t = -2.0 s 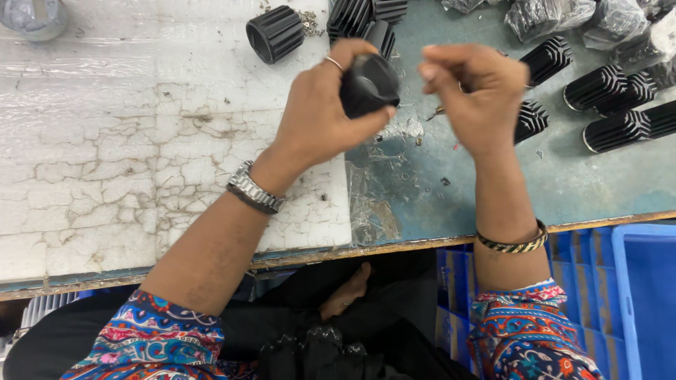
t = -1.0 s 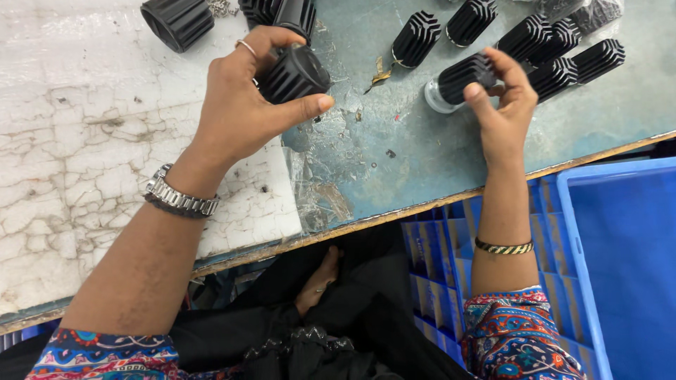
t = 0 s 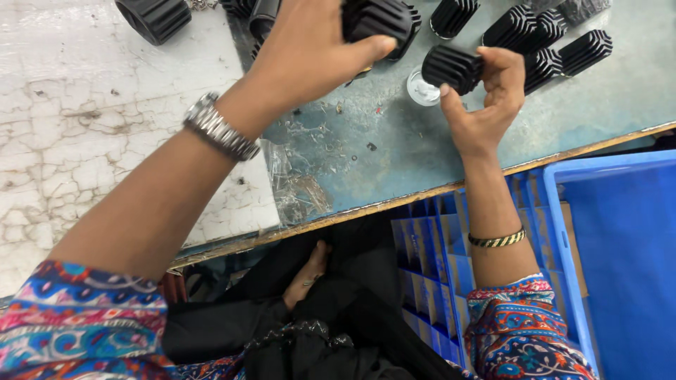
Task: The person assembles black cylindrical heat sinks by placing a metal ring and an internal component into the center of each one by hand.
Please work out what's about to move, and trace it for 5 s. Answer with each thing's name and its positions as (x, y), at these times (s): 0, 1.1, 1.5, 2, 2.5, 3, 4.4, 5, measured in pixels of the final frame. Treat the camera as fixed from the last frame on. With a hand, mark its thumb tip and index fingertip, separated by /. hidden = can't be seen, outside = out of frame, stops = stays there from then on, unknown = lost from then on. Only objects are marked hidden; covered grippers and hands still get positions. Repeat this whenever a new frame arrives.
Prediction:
black finned cylindrical heat sink: hidden (434, 74) (414, 90) stops
black finned cylindrical heat sink: (452, 69) (521, 52) (400, 118) (217, 94) (225, 87) (229, 97) (227, 110) (238, 110)
right hand: (450, 85)/(484, 54) (560, 71)/(517, 59) (445, 79)/(385, 80) (276, 47)/(270, 46) (270, 77)/(269, 66) (269, 87)/(253, 61) (285, 96)/(279, 67) (282, 94)/(278, 89)

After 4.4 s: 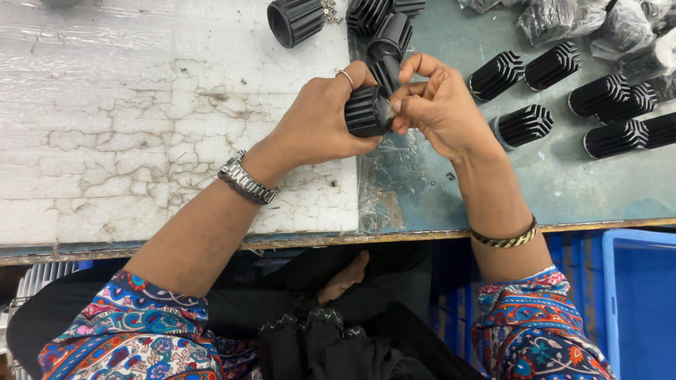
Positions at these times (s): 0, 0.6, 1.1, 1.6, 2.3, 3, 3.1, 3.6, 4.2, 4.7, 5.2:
black finned cylindrical heat sink: (369, 111) (376, 113) (375, 116) (365, 114) (363, 115) (368, 116) (362, 110) (365, 106) (369, 114) (380, 120) (379, 121)
left hand: (378, 136)/(368, 96) (382, 141)/(372, 90) (374, 134)/(364, 102) (378, 147)/(365, 119) (375, 148)/(357, 122) (375, 152)/(360, 130) (371, 143)/(357, 122) (371, 135)/(370, 83) (379, 130)/(363, 89) (379, 145)/(366, 103) (376, 146)/(366, 104)
right hand: (397, 105)/(400, 77) (394, 102)/(392, 97) (395, 99)/(397, 97) (438, 74)/(434, 76) (382, 101)/(388, 93) (441, 69)/(442, 75) (481, 56)/(483, 59) (411, 109)/(397, 101) (388, 107)/(379, 100) (395, 100)/(390, 87) (397, 97)/(396, 95)

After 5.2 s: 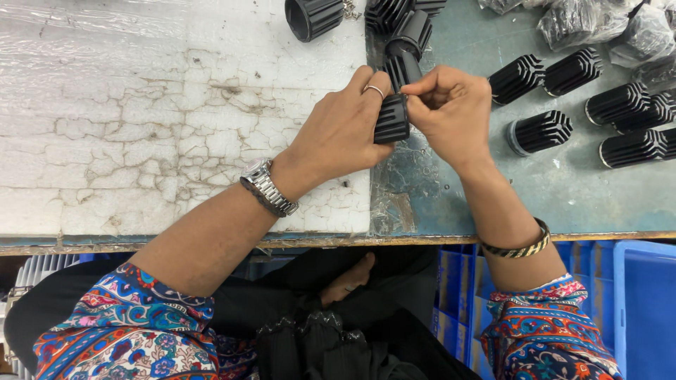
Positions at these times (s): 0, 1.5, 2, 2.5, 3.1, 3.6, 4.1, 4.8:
black finned cylindrical heat sink: (390, 118) (340, 59) (368, 98) (377, 115) (384, 114) (377, 110) (373, 91) (363, 84)
left hand: (386, 144)/(378, 101) (336, 64)/(331, 33) (377, 123)/(378, 71) (394, 147)/(381, 88) (383, 132)/(384, 81) (382, 124)/(381, 81) (379, 107)/(372, 59) (366, 101)/(371, 49)
right hand: (409, 95)/(408, 93) (451, 83)/(452, 84) (396, 102)/(403, 80) (395, 103)/(392, 86) (399, 94)/(394, 83) (401, 93)/(390, 82) (419, 77)/(409, 73) (405, 106)/(405, 101)

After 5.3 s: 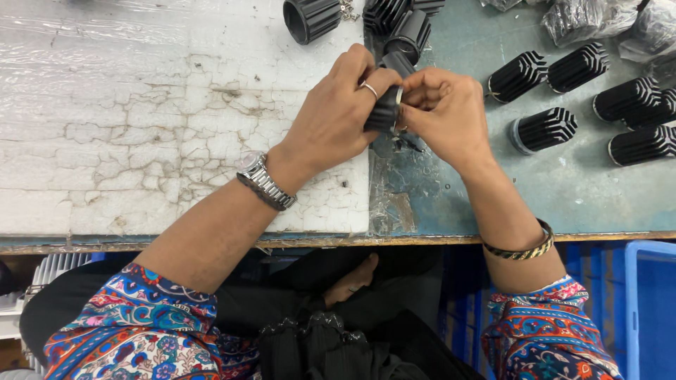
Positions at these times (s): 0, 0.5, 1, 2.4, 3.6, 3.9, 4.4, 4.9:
black finned cylindrical heat sink: (383, 109) (385, 113) (383, 112) (384, 113) (358, 95) (374, 99) (379, 107) (376, 101)
left hand: (388, 123)/(394, 77) (383, 128)/(388, 78) (383, 128)/(382, 82) (396, 144)/(386, 91) (379, 102)/(375, 70) (378, 117)/(396, 85) (396, 144)/(398, 81) (400, 143)/(394, 74)
right hand: (397, 106)/(398, 91) (402, 102)/(398, 83) (406, 98)/(399, 83) (408, 102)/(401, 90) (416, 87)/(410, 77) (417, 84)/(408, 75) (396, 106)/(397, 76) (406, 97)/(397, 87)

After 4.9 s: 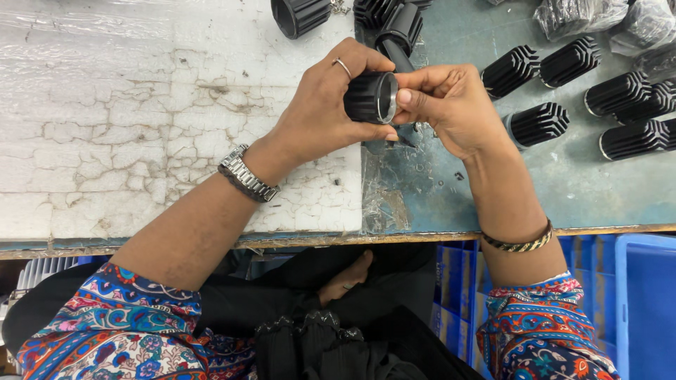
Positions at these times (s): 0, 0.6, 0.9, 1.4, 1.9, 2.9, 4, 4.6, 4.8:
black finned cylindrical heat sink: (371, 98) (371, 85) (370, 86) (367, 68) (365, 78) (373, 109) (373, 118) stops
left hand: (395, 141)/(388, 71) (395, 132)/(391, 52) (388, 120)/(371, 58) (375, 103)/(365, 44) (378, 112)/(377, 59) (381, 133)/(384, 83) (377, 154)/(403, 86) (377, 151)/(402, 82) (375, 148)/(403, 82)
right hand: (401, 95)/(391, 84) (406, 81)/(400, 73) (406, 91)/(403, 81) (403, 101)/(406, 92) (416, 79)/(402, 65) (398, 94)/(389, 83) (408, 101)/(402, 99) (402, 99)/(402, 94) (399, 99)/(400, 95)

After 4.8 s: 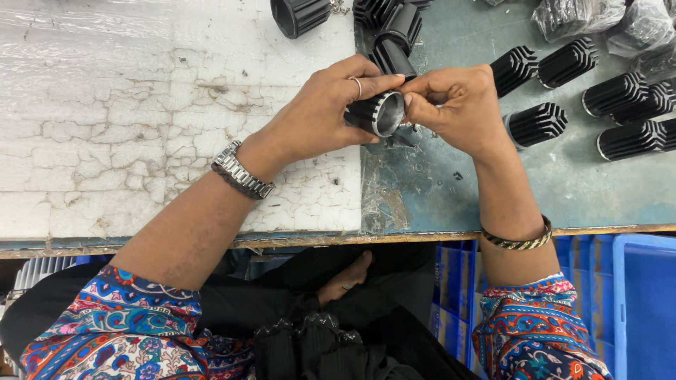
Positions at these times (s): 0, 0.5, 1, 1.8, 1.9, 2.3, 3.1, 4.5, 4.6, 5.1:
black finned cylindrical heat sink: (375, 113) (378, 109) (376, 103) (380, 106) (380, 107) (378, 107) (379, 98) (386, 67) (397, 72) (619, 89)
left hand: (376, 145)/(405, 78) (374, 128)/(403, 77) (379, 123)/(392, 75) (381, 129)/(395, 80) (381, 137)/(394, 83) (384, 138)/(383, 88) (390, 122)/(389, 75) (395, 110)/(383, 41) (399, 114)/(387, 41) (388, 111)/(381, 30)
right hand: (401, 96)/(402, 91) (414, 90)/(406, 92) (409, 94)/(405, 73) (410, 88)/(405, 78) (404, 90)/(403, 80) (403, 85)/(402, 78) (419, 72)/(413, 60) (428, 74)/(415, 38) (420, 81)/(407, 36) (615, 106)/(642, 87)

